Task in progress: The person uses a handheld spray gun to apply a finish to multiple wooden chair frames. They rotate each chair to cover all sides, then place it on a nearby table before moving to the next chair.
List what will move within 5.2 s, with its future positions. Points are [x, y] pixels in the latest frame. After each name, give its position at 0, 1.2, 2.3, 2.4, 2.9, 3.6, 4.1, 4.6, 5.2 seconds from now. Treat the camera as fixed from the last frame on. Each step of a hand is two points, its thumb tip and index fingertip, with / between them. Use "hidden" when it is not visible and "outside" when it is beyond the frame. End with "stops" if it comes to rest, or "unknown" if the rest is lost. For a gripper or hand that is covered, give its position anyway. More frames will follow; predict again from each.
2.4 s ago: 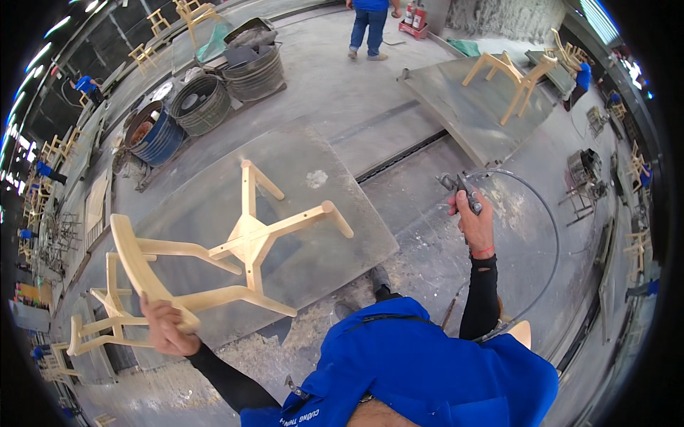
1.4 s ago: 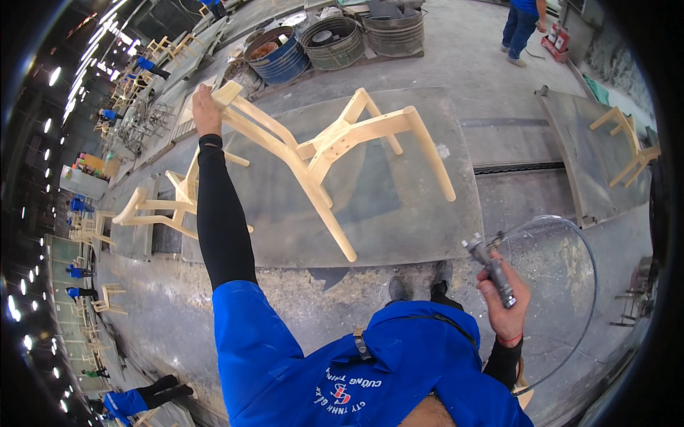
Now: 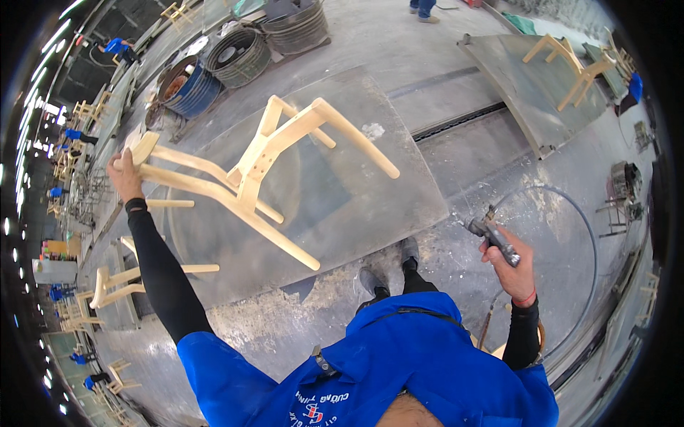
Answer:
light wooden chair frame: [256, 160] [269, 159] [284, 138] [284, 138] [290, 137] [291, 137] [290, 136] [290, 128] [289, 118]
metal spray gun with hose: [492, 236] [507, 207] [466, 228] [436, 238] [360, 216] [420, 231] [443, 288] [444, 206] [358, 110]
left hand: [126, 150]/[121, 154] [123, 139]/[114, 137] [148, 86]/[139, 90] [151, 76]/[143, 85] [150, 68]/[148, 77] [145, 74]/[154, 71] [149, 73]/[153, 75] [151, 74]/[155, 79] [148, 83]/[151, 79]
right hand: [488, 250]/[489, 227] [505, 210]/[500, 202] [465, 232]/[459, 226] [435, 239]/[430, 233] [353, 220]/[354, 212] [423, 245]/[416, 223] [442, 296]/[436, 279] [472, 254]/[442, 184] [362, 134]/[355, 100]

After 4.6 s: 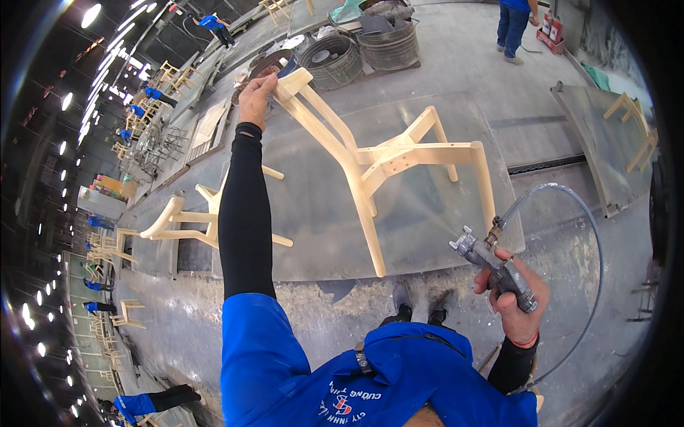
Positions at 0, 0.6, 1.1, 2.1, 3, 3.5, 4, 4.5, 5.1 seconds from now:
light wooden chair frame: [390, 158] [396, 155] [399, 153] [387, 160] [397, 163] [402, 162] [398, 179] stops
metal spray gun with hose: [494, 267] [459, 183] [500, 275] [503, 255] [497, 184] [500, 215] [521, 214] [510, 222] [493, 250]
left hand: [272, 75]/[274, 79] [274, 88]/[274, 82] [279, 81]/[280, 79] [284, 132]/[274, 111] [427, 231]/[406, 213] [447, 235]/[426, 218] [385, 262]/[383, 239] [373, 261]/[359, 240] [378, 263]/[366, 249]
right hand: [500, 302]/[497, 250] [458, 205]/[457, 172] [500, 292]/[502, 262] [502, 275]/[509, 243] [498, 201]/[496, 171] [498, 222]/[492, 213] [525, 238]/[523, 200] [505, 247]/[514, 200] [499, 262]/[491, 243]

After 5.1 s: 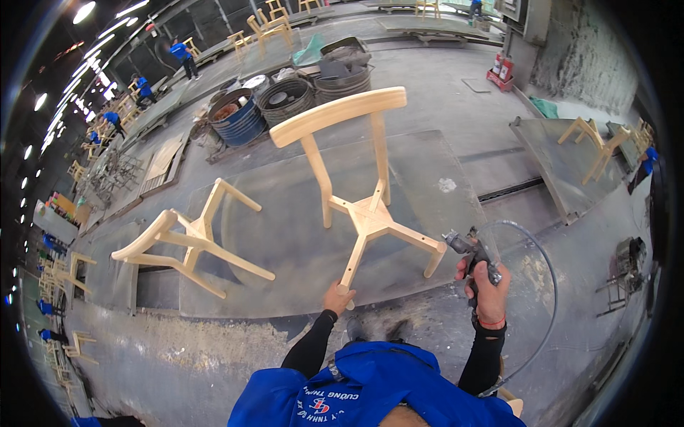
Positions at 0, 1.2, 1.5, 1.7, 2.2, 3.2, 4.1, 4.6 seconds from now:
light wooden chair frame: [370, 217] [358, 161] [360, 159] [358, 161] [363, 158] [365, 146] [369, 145] [393, 193]
metal spray gun with hose: [473, 253] [475, 295] [483, 300] [473, 329] [520, 289] [434, 203] [410, 235] [506, 263]
left hand: [355, 292]/[340, 280] [314, 189]/[315, 189] [314, 183]/[318, 184] [308, 176]/[317, 182] [314, 176]/[314, 179] [323, 168]/[319, 168] [325, 167]/[320, 165] [378, 271]/[370, 246]
right hand: [480, 259]/[469, 250] [483, 309]/[475, 285] [490, 311]/[481, 291] [475, 336]/[468, 323] [518, 305]/[522, 284] [429, 207]/[435, 199] [404, 236]/[404, 237] [504, 263]/[505, 259]

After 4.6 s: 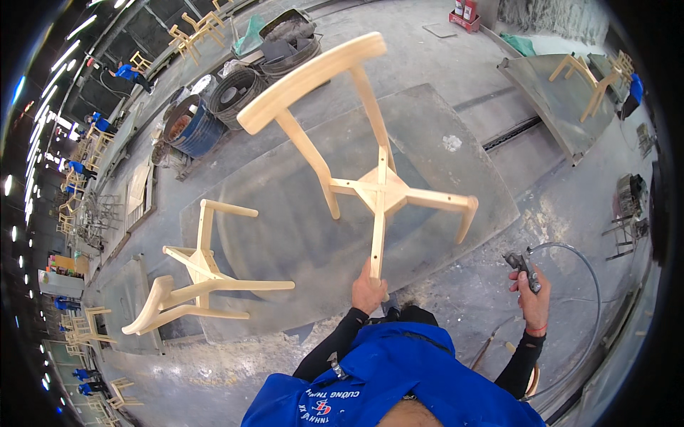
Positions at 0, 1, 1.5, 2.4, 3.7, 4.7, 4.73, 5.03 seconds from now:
light wooden chair frame: [382, 190] [361, 175] [361, 175] [374, 180] [369, 143] [367, 135] [366, 136] [358, 135]
metal spray gun with hose: [523, 268] [580, 253] [596, 245] [596, 66] [530, 249] [549, 272] [547, 275] [517, 318]
left hand: [382, 282]/[367, 256] [409, 248]/[382, 232] [399, 249]/[382, 235] [398, 261]/[383, 246] [336, 203]/[330, 197] [300, 180]/[316, 179] [300, 178]/[316, 177] [304, 164]/[314, 166]
right hand: [521, 272]/[520, 260] [593, 272]/[581, 240] [607, 261]/[594, 231] [614, 72]/[585, 66] [525, 254]/[528, 241] [566, 289]/[544, 258] [564, 293]/[543, 263] [518, 331]/[512, 310]

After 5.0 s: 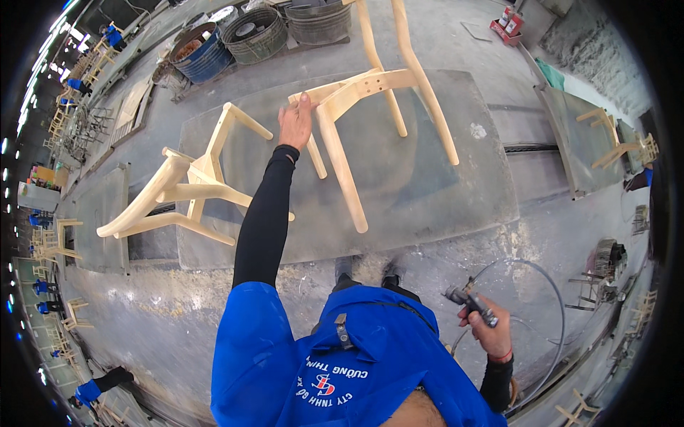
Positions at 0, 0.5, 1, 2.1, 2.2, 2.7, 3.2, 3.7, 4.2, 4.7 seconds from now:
light wooden chair frame: [363, 85] [361, 84] [361, 85] [367, 83] [373, 83] [416, 90] [418, 88] [420, 84] [426, 121] [430, 130]
metal spray gun with hose: [471, 303] [399, 335] [376, 291] [410, 255] [421, 235] [387, 149] [408, 177] [443, 162] [478, 256] [512, 294]
left hand: [304, 97]/[313, 104] [310, 84]/[322, 97] [321, 82]/[324, 100] [325, 110]/[317, 108] [322, 112]/[314, 109] [320, 125]/[311, 121] [317, 120]/[309, 116] [320, 117]/[309, 114] [384, 200]/[374, 179] [368, 192]/[373, 166]
right hand: [469, 315]/[467, 294] [389, 348]/[403, 319] [365, 312]/[381, 279] [399, 255]/[404, 245] [412, 237]/[415, 230] [385, 151]/[378, 154] [403, 175]/[404, 172] [439, 161]/[443, 158] [475, 255]/[473, 252] [505, 296]/[509, 283]

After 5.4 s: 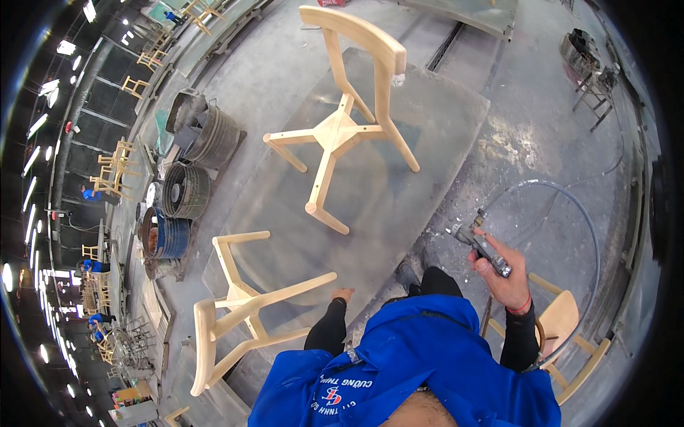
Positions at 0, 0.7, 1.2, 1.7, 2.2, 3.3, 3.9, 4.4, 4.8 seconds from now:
light wooden chair frame: [337, 132] [337, 132] [337, 132] [337, 132] [337, 132] [337, 132] [337, 132] [371, 96] [395, 106]
metal spray gun with hose: [480, 247] [524, 160] [505, 135] [492, 127] [560, 94] [600, 89] outside [567, 112] [550, 121]
left hand: [354, 287]/[347, 287] [377, 288]/[371, 289] [418, 237]/[407, 237] [414, 276]/[404, 280] [423, 244]/[413, 247] [433, 239]/[426, 240] [434, 197]/[418, 199] [428, 40]/[397, 34] [442, 137]/[408, 117]
right hand: [473, 266]/[473, 236] [528, 161]/[515, 157] [500, 134]/[499, 145] [489, 127]/[490, 137] [572, 93]/[551, 94] [617, 121]/[593, 79] outside [569, 114]/[558, 108] [554, 121]/[544, 123]

